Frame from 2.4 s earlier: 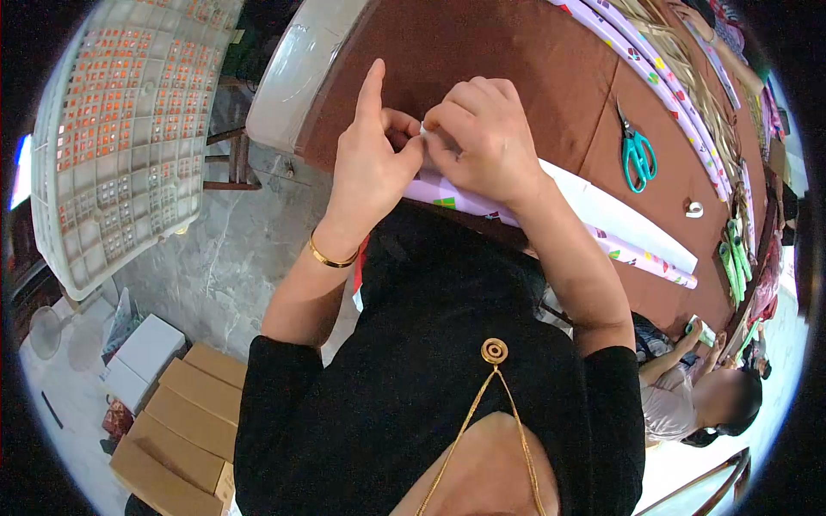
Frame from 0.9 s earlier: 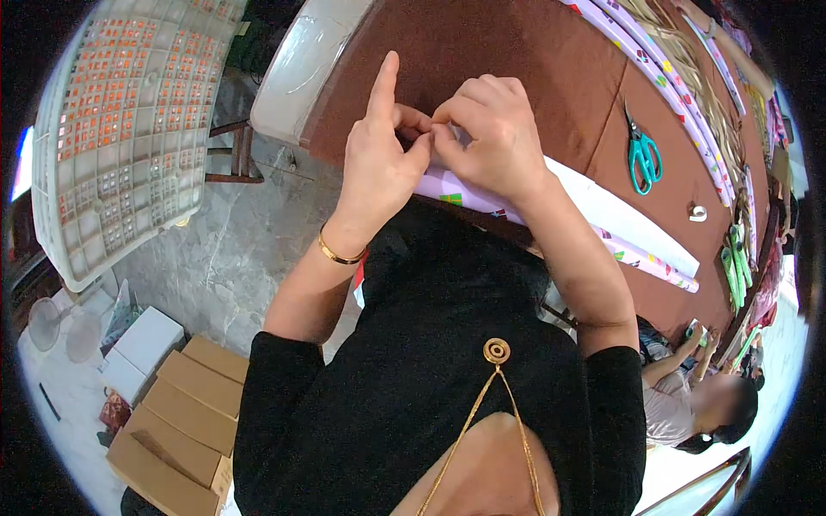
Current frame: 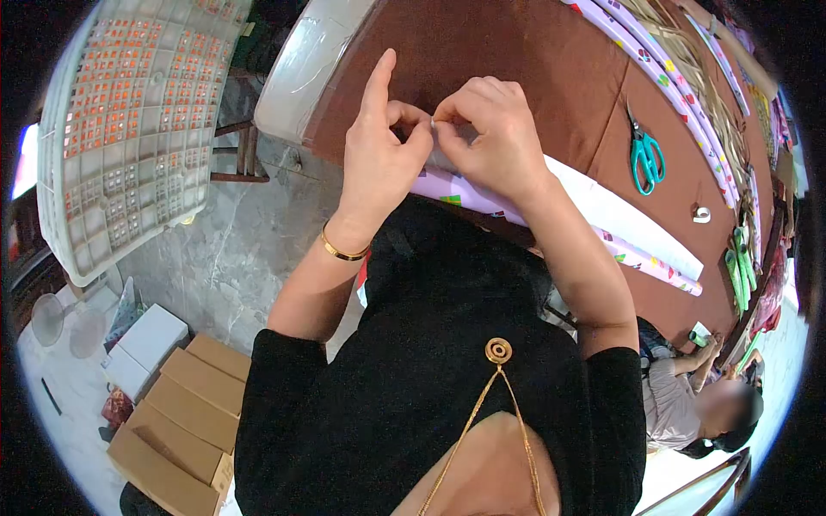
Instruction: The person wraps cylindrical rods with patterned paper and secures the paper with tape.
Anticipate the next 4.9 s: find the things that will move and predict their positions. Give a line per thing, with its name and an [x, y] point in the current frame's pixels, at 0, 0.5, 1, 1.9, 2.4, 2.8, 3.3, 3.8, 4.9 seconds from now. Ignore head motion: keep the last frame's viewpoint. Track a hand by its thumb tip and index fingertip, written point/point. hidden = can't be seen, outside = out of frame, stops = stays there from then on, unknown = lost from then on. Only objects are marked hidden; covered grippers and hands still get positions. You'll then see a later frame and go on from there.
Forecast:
purple gift-patterned paper roll: [545, 219] [551, 220] [548, 220] [545, 219] [535, 219] [546, 220] [585, 232] [596, 238] [594, 239]
white tape backing strip: hidden hidden hidden hidden hidden hidden [553, 167] [695, 242] hidden
left hand: [424, 125]/[388, 56] [425, 127]/[386, 54] [429, 133]/[377, 57] [425, 131]/[376, 60] [427, 129]/[383, 59] [456, 167]/[460, 144] [454, 166]/[454, 156] [452, 165]/[453, 154] [595, 154]/[590, 143]
right hand: [446, 125]/[447, 120] [447, 126]/[451, 122] [446, 129]/[450, 124] [444, 129]/[448, 123] [460, 124]/[468, 121] [475, 105]/[486, 108] [468, 111]/[483, 112] [726, 286]/[725, 293] [619, 206]/[627, 202]

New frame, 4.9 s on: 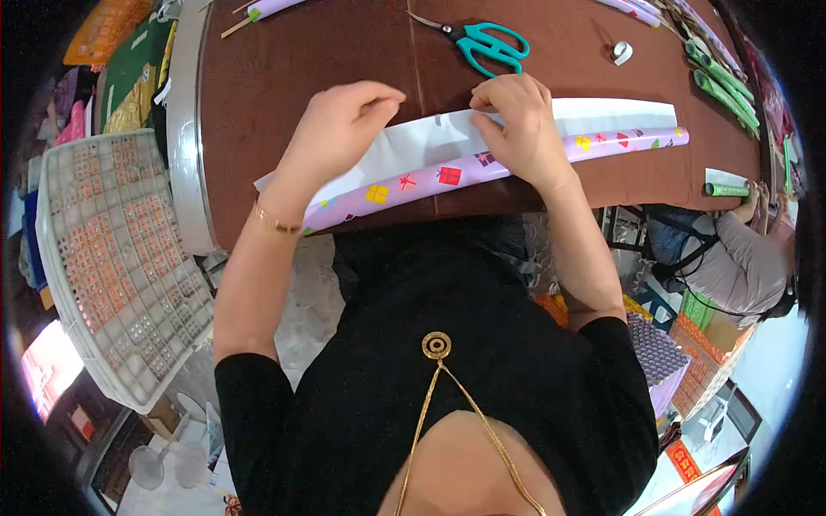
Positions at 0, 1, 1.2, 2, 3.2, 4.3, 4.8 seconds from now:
left hand: [386, 100]/[386, 91] [440, 109]/[437, 118] [440, 111]/[435, 118] [439, 114]/[435, 121] [442, 116]/[426, 119] [421, 125]/[418, 128] [418, 125]/[412, 129]

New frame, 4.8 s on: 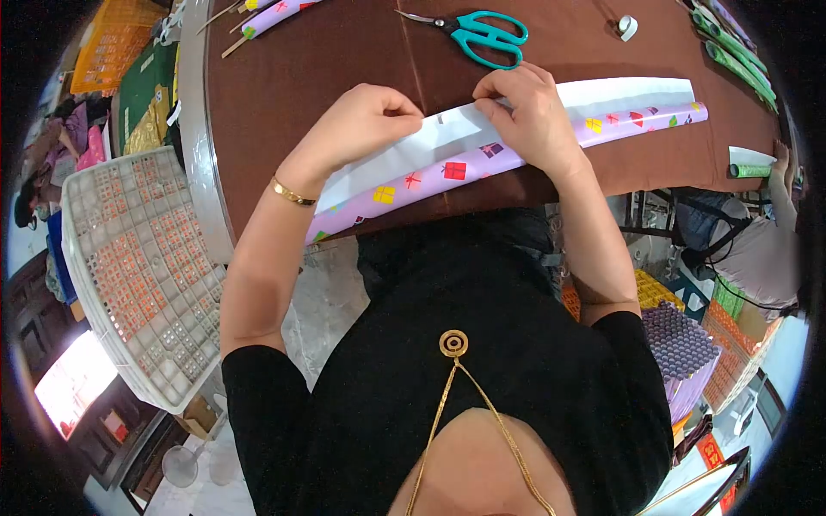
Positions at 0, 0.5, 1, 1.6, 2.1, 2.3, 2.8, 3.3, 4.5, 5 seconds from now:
left hand: [418, 124]/[414, 127] [405, 121]/[400, 131] [407, 132]/[418, 108] [421, 110]/[438, 73] [428, 115]/[441, 71] [426, 115]/[441, 75] [426, 116]/[438, 76] [426, 109]/[438, 73] [437, 118]/[446, 66] [434, 128]/[446, 71]
right hand: [484, 100]/[488, 95] [484, 100]/[488, 95] [484, 103]/[486, 95] [454, 114]/[469, 96] [465, 118]/[463, 113] [458, 127]/[455, 119] [454, 124]/[456, 118] [456, 127]/[453, 120] [470, 108]/[468, 98] [473, 106]/[474, 99]

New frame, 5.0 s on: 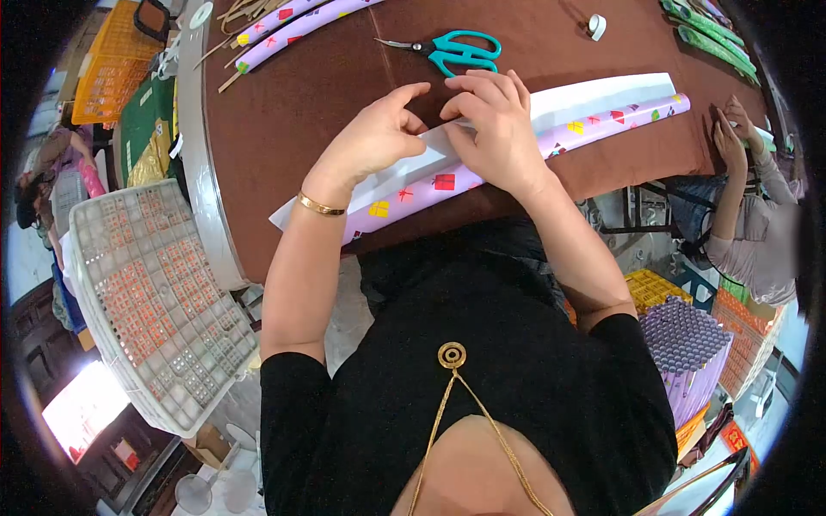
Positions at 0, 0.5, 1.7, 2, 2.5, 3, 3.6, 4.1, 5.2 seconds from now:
left hand: [421, 148]/[428, 93] [419, 143]/[429, 94] [419, 134]/[427, 87] [420, 136]/[427, 87] [424, 138]/[433, 86] [423, 137]/[432, 86] [434, 135]/[439, 82] [457, 196]/[441, 158] [420, 151]/[408, 85]
right hand: [455, 124]/[455, 117] [438, 134]/[438, 128] [442, 133]/[447, 130] [445, 133]/[447, 127] [447, 133]/[449, 129] [452, 132]/[449, 125] [459, 127]/[460, 117] [457, 120]/[450, 111] [458, 129]/[439, 113]

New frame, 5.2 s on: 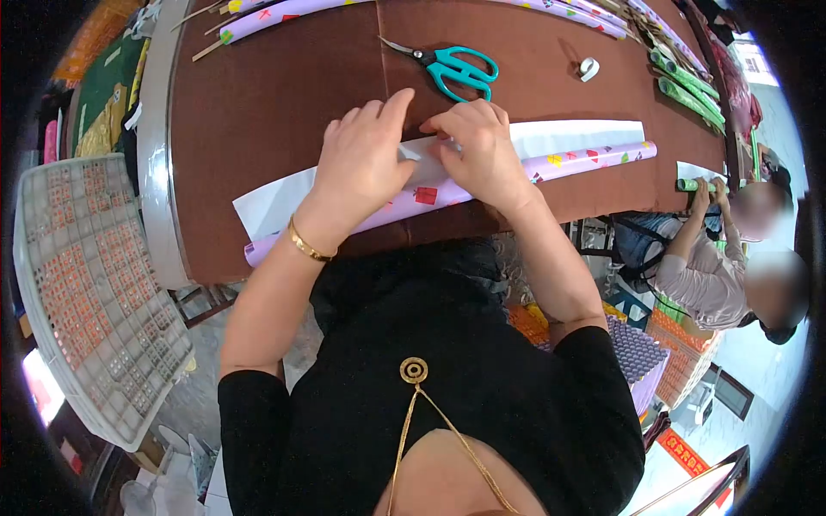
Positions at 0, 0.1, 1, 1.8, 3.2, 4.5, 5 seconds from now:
purple gift-patterned paper roll: [452, 188] [451, 190] [448, 192] [444, 193] [468, 190] [445, 191] [441, 188]
white tape backing strip: hidden hidden hidden hidden [475, 132] [518, 133] [592, 129]
left hand: [402, 163]/[405, 93] [407, 165]/[420, 96] [403, 156]/[418, 90] [405, 155]/[413, 90] [430, 222]/[444, 187] [397, 218]/[413, 175] [392, 218]/[409, 176]
right hand: [443, 146]/[429, 127] [443, 148]/[431, 130] [438, 150]/[438, 144] [429, 146]/[425, 140] [504, 120]/[508, 122] [505, 127]/[522, 123] [627, 128]/[636, 128]

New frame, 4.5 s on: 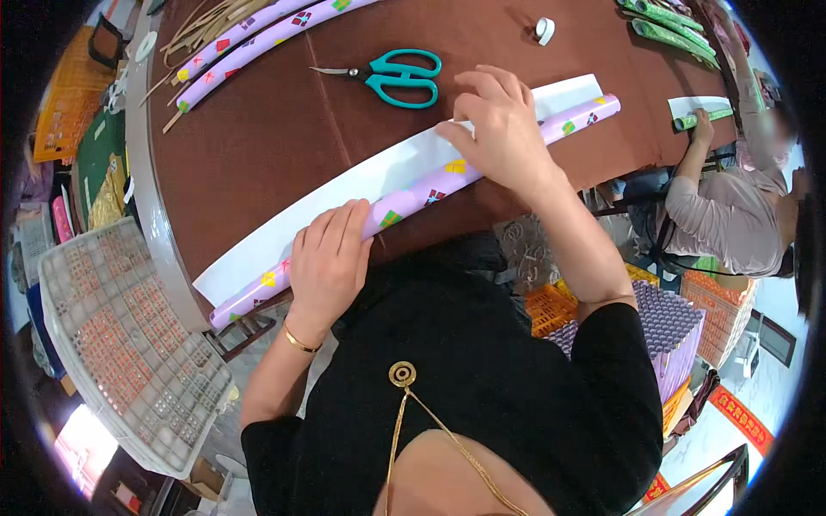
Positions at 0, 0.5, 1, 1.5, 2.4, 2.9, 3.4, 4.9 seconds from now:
purple gift-patterned paper roll: [400, 205] [397, 203] [407, 199] [406, 195] [360, 210] [384, 196] [398, 185] [373, 202]
white tape backing strip: [462, 126] [564, 95] [640, 88] hidden hidden hidden hidden hidden
left hand: [363, 241]/[362, 200] [357, 242]/[359, 201] [357, 244]/[358, 204] [350, 239]/[354, 199] [322, 267]/[293, 222] unknown
right hand: [447, 124]/[464, 115] [601, 84]/[612, 81] [695, 86]/[706, 99] [726, 137]/[732, 141] [598, 71]/[614, 84] [598, 67]/[616, 82] [601, 66]/[614, 78] [603, 91]/[588, 65]

